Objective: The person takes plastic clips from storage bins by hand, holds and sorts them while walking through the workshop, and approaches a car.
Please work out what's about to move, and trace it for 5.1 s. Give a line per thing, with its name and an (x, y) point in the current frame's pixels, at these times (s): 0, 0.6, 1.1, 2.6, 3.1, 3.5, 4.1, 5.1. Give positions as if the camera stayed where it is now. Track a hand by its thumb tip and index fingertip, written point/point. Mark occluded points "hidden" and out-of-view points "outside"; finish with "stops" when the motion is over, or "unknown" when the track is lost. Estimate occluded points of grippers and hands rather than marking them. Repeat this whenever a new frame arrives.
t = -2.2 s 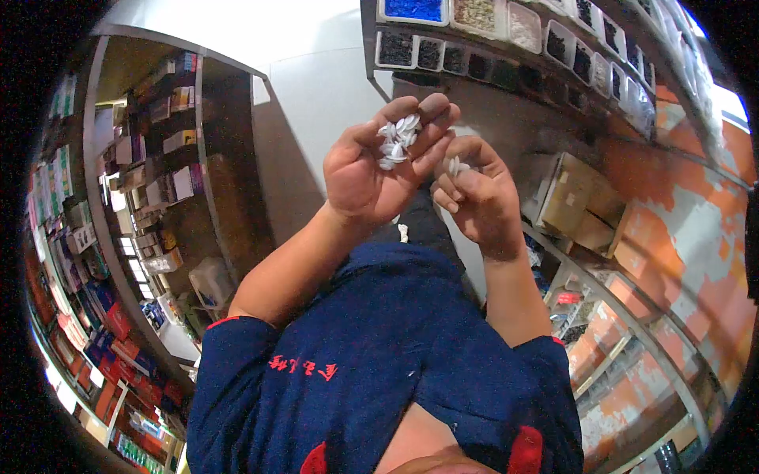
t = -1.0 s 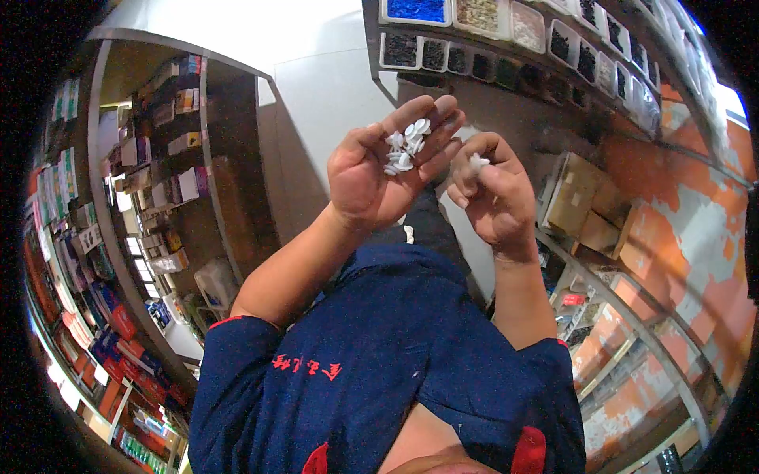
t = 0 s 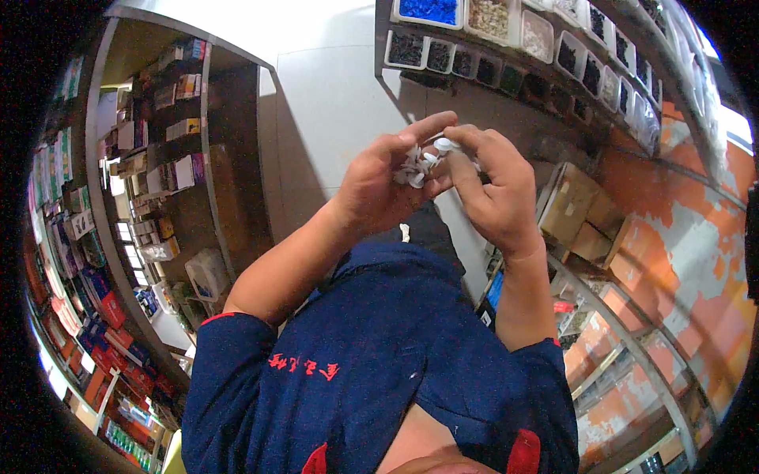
handful of white plastic clips: (421, 164) (431, 173) (431, 176) (405, 167) (404, 164) (392, 154) (396, 154) (397, 173)
left hand: (411, 129)/(450, 117) (432, 143)/(454, 137) (436, 148)/(452, 139) (396, 128)/(445, 112) (390, 126)/(444, 110) (379, 116)/(426, 93) (374, 116)/(424, 86) (379, 128)/(446, 114)
right hand: (457, 157)/(454, 136) (465, 173)/(459, 155) (452, 168)/(457, 151) (492, 171)/(469, 167) (431, 171)/(428, 140) (490, 158)/(457, 157) (408, 194)/(412, 169) (436, 186)/(428, 178)

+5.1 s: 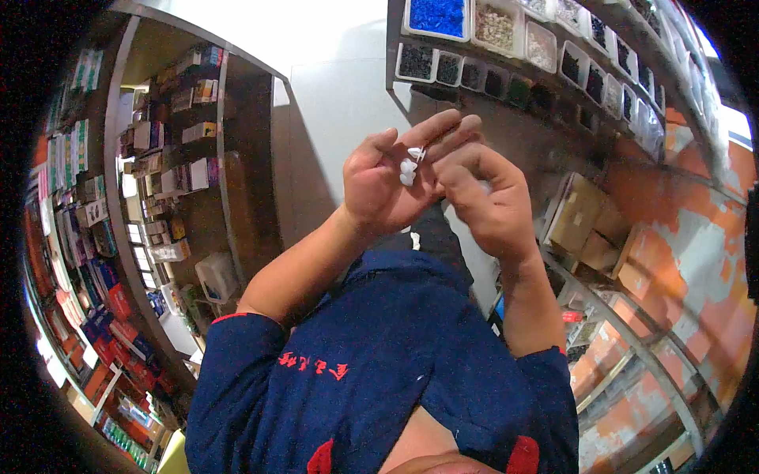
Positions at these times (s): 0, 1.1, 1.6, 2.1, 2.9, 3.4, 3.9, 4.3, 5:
handful of white plastic clips: (410, 166) (464, 196) hidden hidden (517, 178) (508, 162) (540, 185) (574, 205) (479, 142)
left hand: (394, 123)/(455, 112) (462, 163)/(492, 181) (533, 195)/(542, 204) (555, 205)/(559, 219) (518, 173)/(518, 180) (513, 161)/(508, 166) (547, 176)/(541, 187) (583, 200)/(579, 201) (480, 118)/(489, 130)
right hand: (447, 173)/(440, 167) (460, 199)/(467, 193) (528, 219)/(530, 212) (548, 214)/(554, 207) (512, 190)/(515, 192) (488, 182)/(495, 182) (537, 184)/(534, 185) (588, 200)/(591, 195) (496, 127)/(493, 121)

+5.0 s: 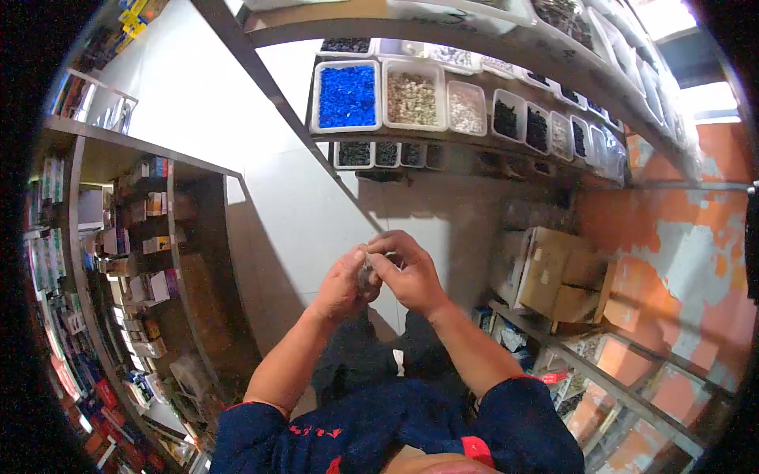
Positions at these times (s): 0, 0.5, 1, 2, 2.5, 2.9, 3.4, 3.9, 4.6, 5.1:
handful of white plastic clips: (365, 275) (353, 218) (388, 220) (389, 210) (389, 213) (388, 188) (318, 244) (274, 282) (347, 257) (372, 262)
left hand: (362, 247)/(377, 255) (342, 200)/(358, 206) (377, 204)/(384, 206) (374, 195)/(384, 196) (375, 198)/(385, 200) (370, 178)/(378, 173) (297, 235)/(299, 227) (253, 268)/(256, 262) (320, 239)/(329, 231) (344, 243)/(358, 238)
right hand: (375, 259)/(372, 252) (368, 184)/(364, 175) (450, 54)/(451, 47) (454, 45)/(448, 42) (456, 43)/(451, 38) (421, 100)/(411, 91) (323, 219)/(311, 207) (300, 255)/(278, 238) (416, 194)/(382, 208) (451, 201)/(420, 211)

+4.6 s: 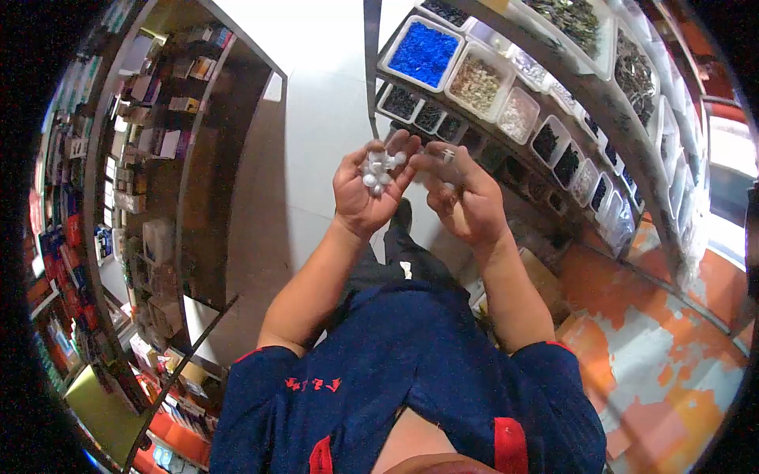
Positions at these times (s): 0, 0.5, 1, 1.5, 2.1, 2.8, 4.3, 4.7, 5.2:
handful of white plastic clips: (379, 171) (398, 185) (360, 188) (356, 205) (282, 191) (217, 76) outside hidden hidden
left hand: (364, 147)/(378, 142) (381, 159)/(397, 160) (356, 161)/(368, 166) (345, 179)/(359, 182) (258, 175)/(274, 154) (208, 61)/(232, 45) unknown
right hand: (462, 147)/(430, 146) (484, 166)/(457, 163) (486, 163)/(466, 167) (539, 107)/(539, 104) (353, 156)/(349, 152) (225, 60)/(222, 42) outside outside outside

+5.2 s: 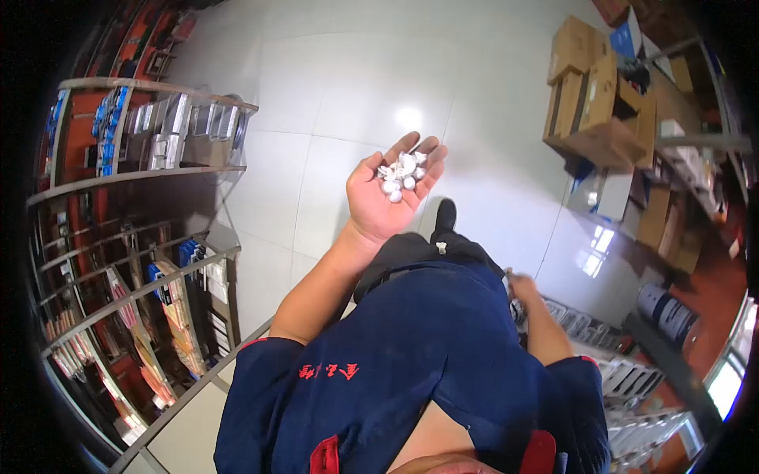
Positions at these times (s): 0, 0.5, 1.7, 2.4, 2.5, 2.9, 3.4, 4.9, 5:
handful of white plastic clips: (402, 174) outside (577, 44) outside outside outside hidden hidden hidden
left hand: (383, 153)/(418, 135) outside (589, 54)/(589, 55) outside outside unknown
right hand: (512, 281)/(510, 284) (496, 65)/(496, 68) (477, 185)/(475, 184) (479, 97)/(477, 98) (478, 80)/(476, 82) (506, 41)/(501, 43) outside outside outside

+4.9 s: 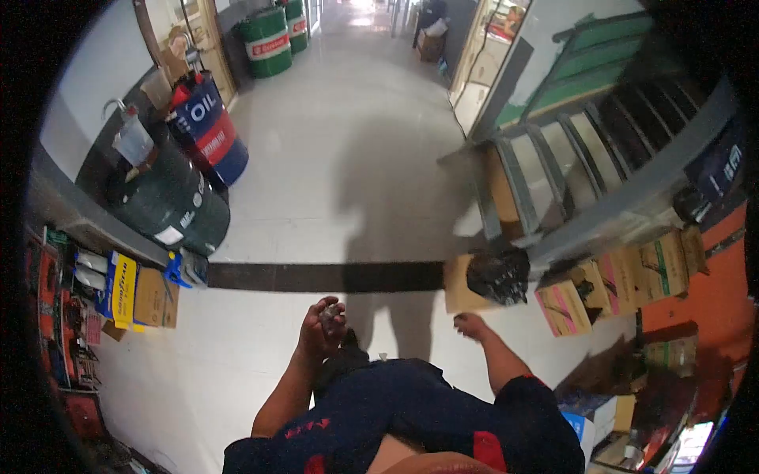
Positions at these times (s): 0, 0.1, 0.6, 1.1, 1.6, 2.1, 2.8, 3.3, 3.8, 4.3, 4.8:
handful of white plastic clips: (328, 320) (301, 279) (345, 138) (392, 55) (410, 18) (406, 10) (408, 3) outside outside outside hidden
left hand: (321, 298)/(333, 296) (300, 262)/(310, 259) (342, 130)/(347, 128) (392, 52)/(396, 53) (407, 13)/(410, 13) (406, 3)/(408, 4) outside outside outside outside outside
right hand: (456, 319)/(454, 318) (439, 313)/(437, 313) (445, 261)/(446, 265) (405, 53)/(397, 55) (416, 19)/(410, 18) (409, 12)/(404, 10) (408, 6)/(404, 4) outside outside outside outside

